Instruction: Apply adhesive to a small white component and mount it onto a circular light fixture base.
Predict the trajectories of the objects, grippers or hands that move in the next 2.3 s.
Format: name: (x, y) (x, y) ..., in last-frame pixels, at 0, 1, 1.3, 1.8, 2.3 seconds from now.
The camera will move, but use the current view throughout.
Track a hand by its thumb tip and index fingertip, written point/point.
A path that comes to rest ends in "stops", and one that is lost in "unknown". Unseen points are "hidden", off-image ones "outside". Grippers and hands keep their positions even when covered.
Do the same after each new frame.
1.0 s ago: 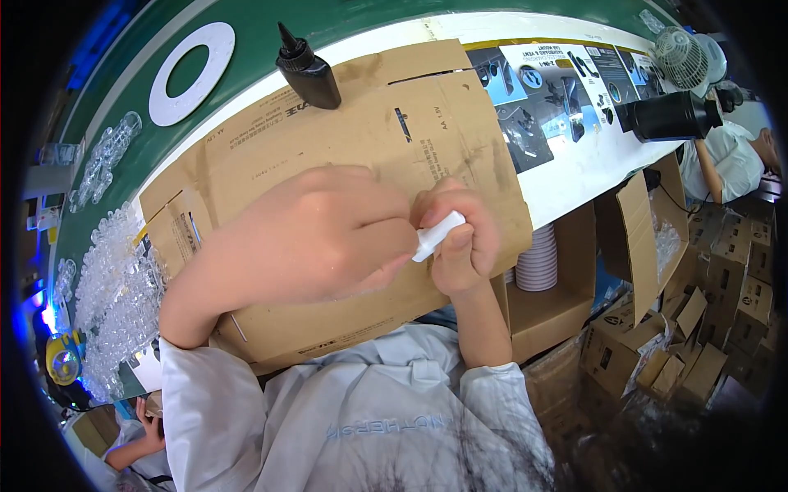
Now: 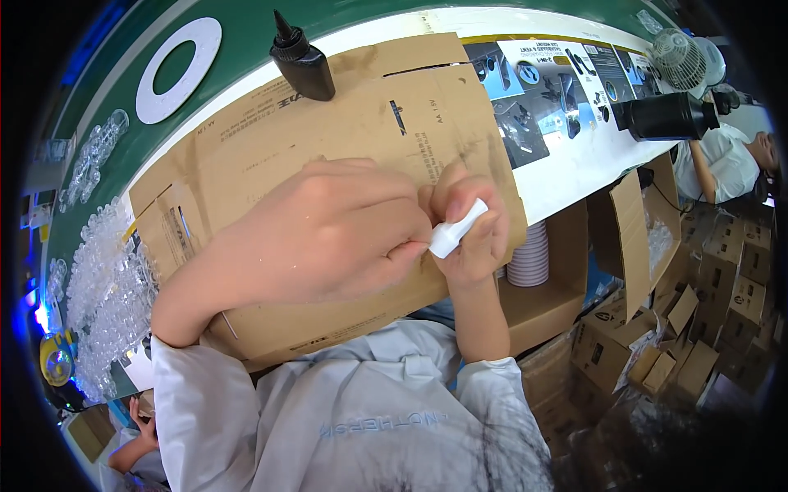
right hand: (499, 222)/(445, 217) (461, 228)/(426, 210) (503, 223)/(446, 212) (485, 232)/(436, 224) (466, 236)/(428, 215)

